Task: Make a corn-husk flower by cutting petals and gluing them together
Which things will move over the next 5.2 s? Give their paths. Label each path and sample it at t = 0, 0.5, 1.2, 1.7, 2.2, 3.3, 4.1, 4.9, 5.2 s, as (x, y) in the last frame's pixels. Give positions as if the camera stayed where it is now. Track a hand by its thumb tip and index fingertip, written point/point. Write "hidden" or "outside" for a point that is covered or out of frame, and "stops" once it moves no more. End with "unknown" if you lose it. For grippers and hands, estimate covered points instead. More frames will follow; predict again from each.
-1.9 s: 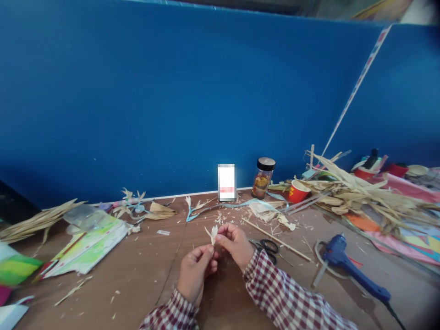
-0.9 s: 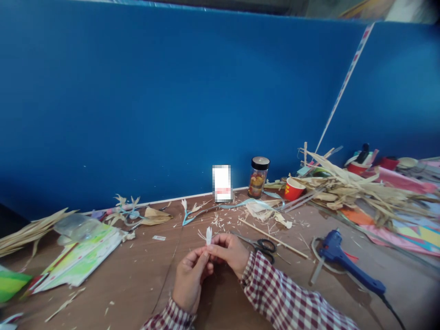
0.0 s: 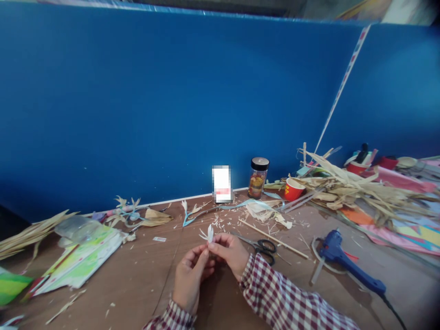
white corn-husk flower: (209, 237) (207, 240) (205, 242) (203, 244) (201, 244) (204, 244) (206, 242) (207, 246) (208, 245)
left hand: (208, 251)/(207, 247) (206, 250)/(206, 244) (208, 251)/(207, 250) (209, 252)/(208, 250) (206, 251)/(208, 248) (207, 251)/(208, 250) (211, 252)/(211, 250) (214, 254)/(214, 254) (214, 254)/(214, 253)
right hand: (209, 244)/(211, 246) (208, 247)/(209, 248) (209, 251)/(217, 236) (214, 250)/(215, 240) (214, 251)/(216, 241) (213, 252)/(217, 244) (214, 253)/(213, 239) (215, 244)/(208, 241) (215, 242)/(213, 244)

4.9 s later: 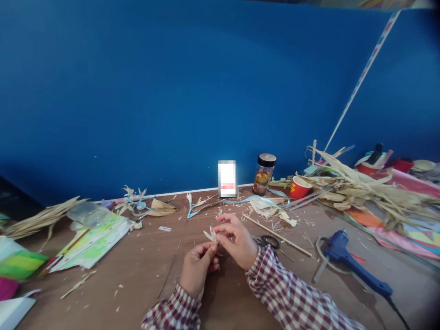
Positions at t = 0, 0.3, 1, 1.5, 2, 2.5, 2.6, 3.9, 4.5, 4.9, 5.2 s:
white corn-husk flower: (212, 237) (213, 237) (212, 234) (212, 232) (213, 235) (213, 234) (213, 234) (214, 244) (216, 263) (216, 252) (212, 235)
left hand: (218, 246)/(218, 245) (218, 245)/(218, 245) (215, 243)/(217, 244) (216, 243)/(217, 244) (215, 244)/(218, 250) (215, 242)/(218, 251) (215, 242)/(218, 251) (219, 253)/(219, 262) (222, 263)/(219, 269) (220, 257)/(217, 263) (215, 244)/(214, 251)
right hand: (220, 236)/(213, 233) (220, 234)/(218, 236) (221, 229)/(219, 233) (217, 236)/(217, 234) (216, 239)/(215, 243) (216, 238)/(216, 243) (216, 237)/(216, 243) (218, 253)/(212, 253) (217, 265)/(219, 256) (216, 258)/(216, 249) (214, 242)/(214, 243)

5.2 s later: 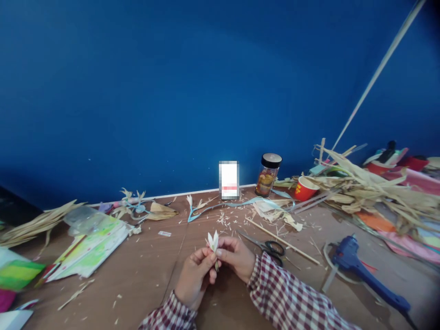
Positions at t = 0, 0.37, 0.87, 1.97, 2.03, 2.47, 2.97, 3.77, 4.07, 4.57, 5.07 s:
white corn-husk flower: (213, 244) (214, 241) (213, 242) (210, 240) (209, 239) (207, 239) (204, 241) (202, 238) (206, 241) (209, 244) (209, 246)
left hand: (217, 253)/(216, 261) (215, 252)/(217, 253) (214, 251)/(218, 256) (213, 251)/(215, 248) (212, 251)/(214, 248) (211, 250)/(212, 247) (212, 251)/(213, 248) (208, 249)/(211, 247) (211, 252)/(212, 251) (213, 255)/(218, 257) (213, 256)/(215, 261)
right hand: (216, 253)/(215, 252) (217, 248)/(218, 247) (217, 248)/(216, 249) (215, 249)/(215, 246) (215, 250)/(214, 246) (215, 250)/(212, 248) (217, 252)/(212, 253) (211, 257)/(211, 258) (213, 253)/(213, 260) (214, 256)/(216, 263) (214, 259)/(216, 263)

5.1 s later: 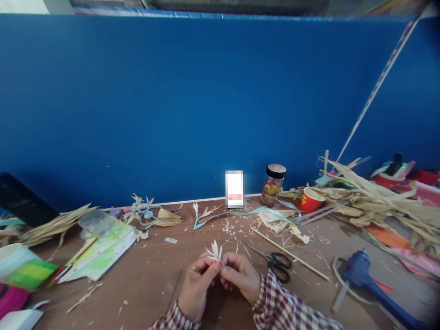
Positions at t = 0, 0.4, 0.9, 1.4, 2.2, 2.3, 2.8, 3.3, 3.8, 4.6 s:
white corn-husk flower: (216, 254) (221, 255) (225, 258) (227, 259) (228, 259) (227, 259) (226, 260) (236, 272) (215, 249) (217, 254)
left hand: (219, 264)/(221, 270) (219, 261)/(222, 263) (223, 266)/(225, 265) (221, 267)/(225, 264) (223, 267)/(227, 261) (221, 267)/(226, 262) (222, 266)/(227, 263) (229, 274)/(235, 274) (216, 260)/(217, 257) (218, 264)/(220, 260)
right hand: (220, 267)/(222, 272) (232, 243)/(225, 245) (228, 248)/(229, 253) (227, 246)/(231, 252) (227, 252)/(228, 256) (227, 251)/(229, 257) (230, 246)/(226, 241) (233, 260)/(233, 264) (230, 253)/(228, 241) (223, 266)/(217, 264)

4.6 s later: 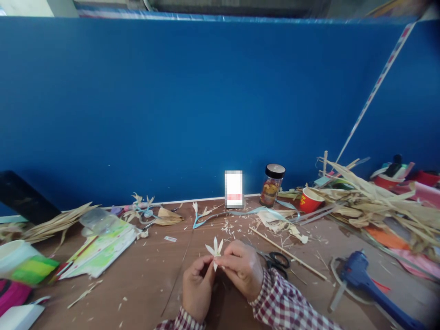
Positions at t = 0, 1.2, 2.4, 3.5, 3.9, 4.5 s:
white corn-husk flower: (216, 252) (212, 249) (202, 241) (219, 256) (209, 253) (205, 242)
left hand: (217, 262)/(218, 258) (214, 259)/(216, 256) (206, 251)/(206, 247) (225, 267)/(227, 269) (211, 258)/(216, 254) (208, 253)/(209, 250)
right hand: (222, 263)/(215, 262) (224, 248)/(220, 252) (229, 248)/(233, 260) (224, 272)/(223, 283) (224, 293)/(216, 272) outside/(223, 327)

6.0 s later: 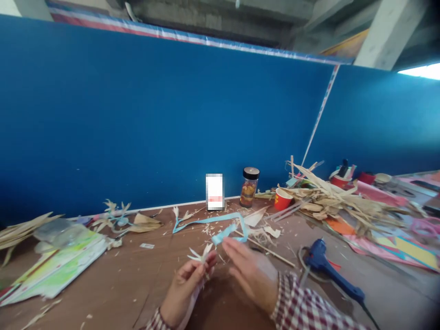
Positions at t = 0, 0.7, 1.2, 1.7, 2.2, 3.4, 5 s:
white corn-husk flower: (202, 257) (179, 242) (177, 242) (193, 250) (193, 250) (188, 253) (205, 261)
long light-blue ribbon: (241, 221) (235, 231) (236, 233) (237, 233) (237, 233) (239, 219) (239, 219)
left hand: (204, 264)/(205, 268) (182, 252)/(184, 249) (181, 251)/(182, 247) (194, 258)/(197, 255) (196, 258)/(197, 255) (192, 257)/(194, 259) (207, 268)/(208, 275)
right hand: (235, 267)/(222, 243) (222, 290)/(209, 272) (225, 279)/(221, 281) (203, 267)/(200, 266) (202, 264)/(201, 267) unknown

